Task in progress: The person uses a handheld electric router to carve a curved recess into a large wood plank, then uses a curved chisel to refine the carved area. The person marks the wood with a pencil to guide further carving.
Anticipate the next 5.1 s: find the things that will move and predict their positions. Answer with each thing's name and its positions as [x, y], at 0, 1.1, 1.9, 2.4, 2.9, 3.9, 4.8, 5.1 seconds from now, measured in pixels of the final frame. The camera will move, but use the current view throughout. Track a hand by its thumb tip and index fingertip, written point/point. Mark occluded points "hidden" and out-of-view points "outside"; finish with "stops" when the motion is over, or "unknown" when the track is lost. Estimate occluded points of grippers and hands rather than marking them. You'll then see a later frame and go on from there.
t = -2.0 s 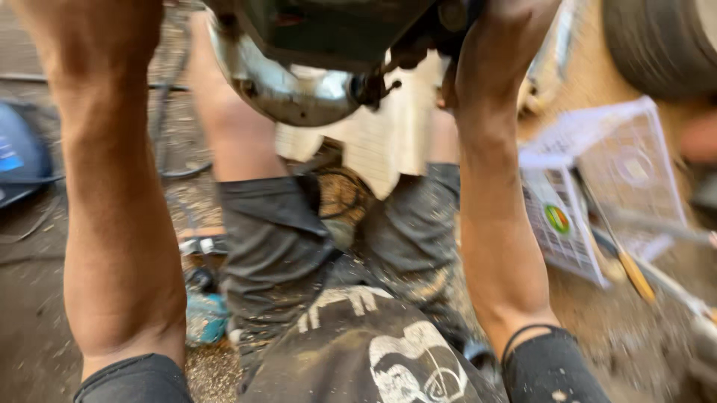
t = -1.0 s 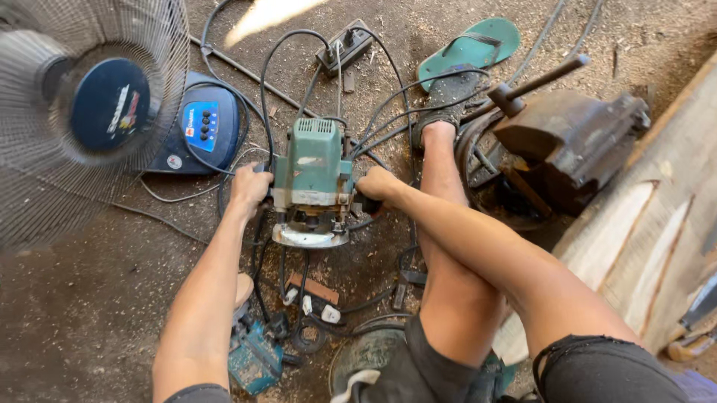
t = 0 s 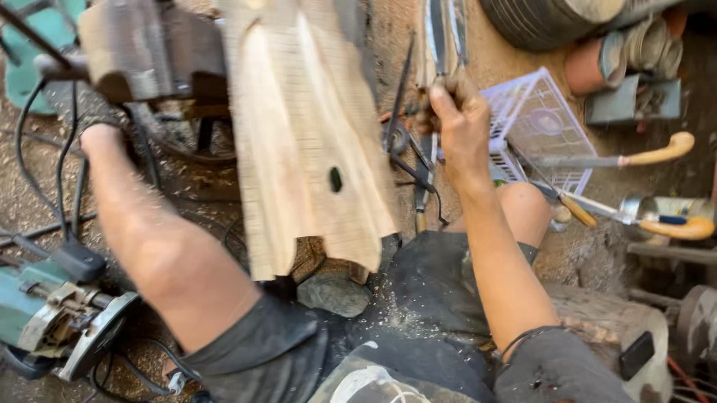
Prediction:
long curved knife with wooden handle: [400, 101] [444, 145] [377, 228] [374, 212] [364, 180] [365, 181] [502, 135] [380, 195]
left hand: [36, 272]/[8, 270] [283, 147]/[252, 125] [286, 134]/[258, 116] [286, 135]/[259, 117] [287, 133]/[260, 115] [286, 133]/[259, 114] [287, 146]/[270, 130] [282, 142]/[266, 129]
right hand: [436, 91]/[430, 97] [431, 184]/[432, 189] [412, 312]/[397, 319] [403, 285]/[389, 292] [383, 243]/[375, 253] [381, 241]/[375, 254] [483, 229]/[485, 208] [396, 279]/[394, 277]

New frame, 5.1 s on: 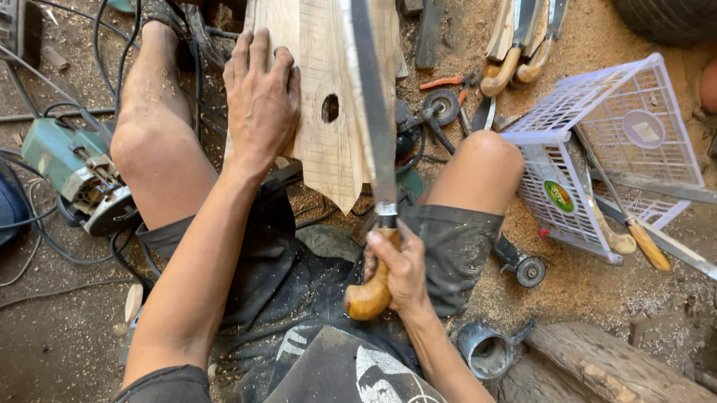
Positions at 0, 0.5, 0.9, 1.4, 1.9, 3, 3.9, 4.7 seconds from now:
long curved knife with wooden handle: [380, 146] [372, 159] [376, 203] [376, 207] [375, 184] [370, 145] [371, 152] [388, 137]
right hand: [370, 237]/[371, 235] [369, 242]/[365, 245] [373, 300]/[368, 301] [374, 292]/[370, 297] [372, 270]/[368, 277] [368, 212]/[362, 221] [364, 226]/[365, 238] [375, 214]/[384, 219]

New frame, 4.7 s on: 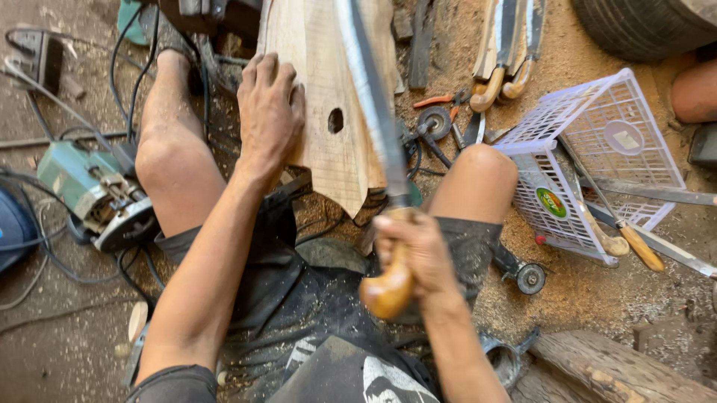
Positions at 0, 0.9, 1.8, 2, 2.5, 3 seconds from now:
large green electric router: [92, 193] [96, 187] [94, 199] [19, 206] [115, 124] [405, 53]
long curved knife with wooden handle: [387, 146] hidden hidden [446, 74] [446, 74] hidden
left hand: [299, 85]/[290, 67] [29, 221]/[25, 227] [47, 223]/[42, 221] [200, 110]/[189, 93] [15, 177]/outside [317, 4]/outside
right hand: [377, 217]/[385, 222] [434, 115]/[444, 124] outside/[306, 4] [217, 42]/[221, 45] [309, 15]/outside [489, 24]/[483, 39]

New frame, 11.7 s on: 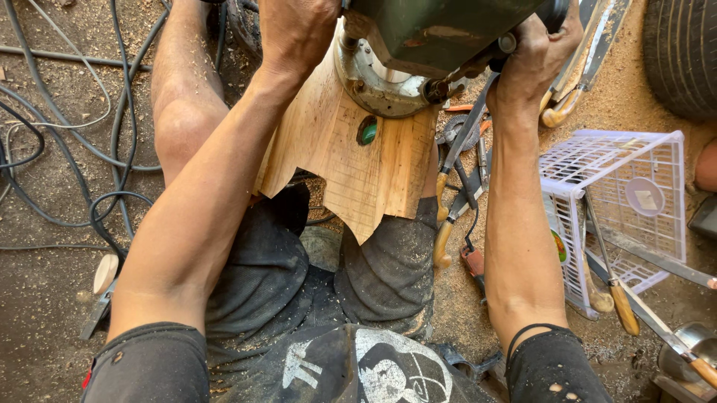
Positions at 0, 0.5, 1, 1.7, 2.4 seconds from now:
large green electric router: [420, 45] [426, 54] [430, 67] [433, 92] [440, 103]
right hand: [525, 13]/[537, 13] [523, 35]/[539, 9] [524, 53]/[528, 34] [524, 80]/[529, 69] [527, 104]/[531, 86]

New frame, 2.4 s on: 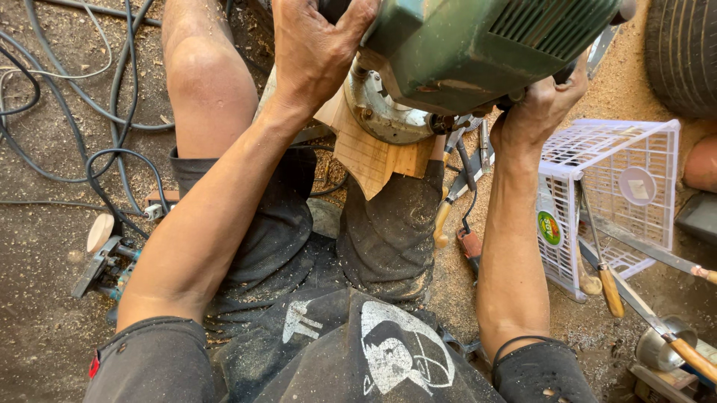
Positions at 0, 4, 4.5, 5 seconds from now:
large green electric router: [454, 62] [464, 127] outside outside
right hand: [540, 63]/[545, 46] [537, 138]/[539, 122] [632, 2]/outside outside

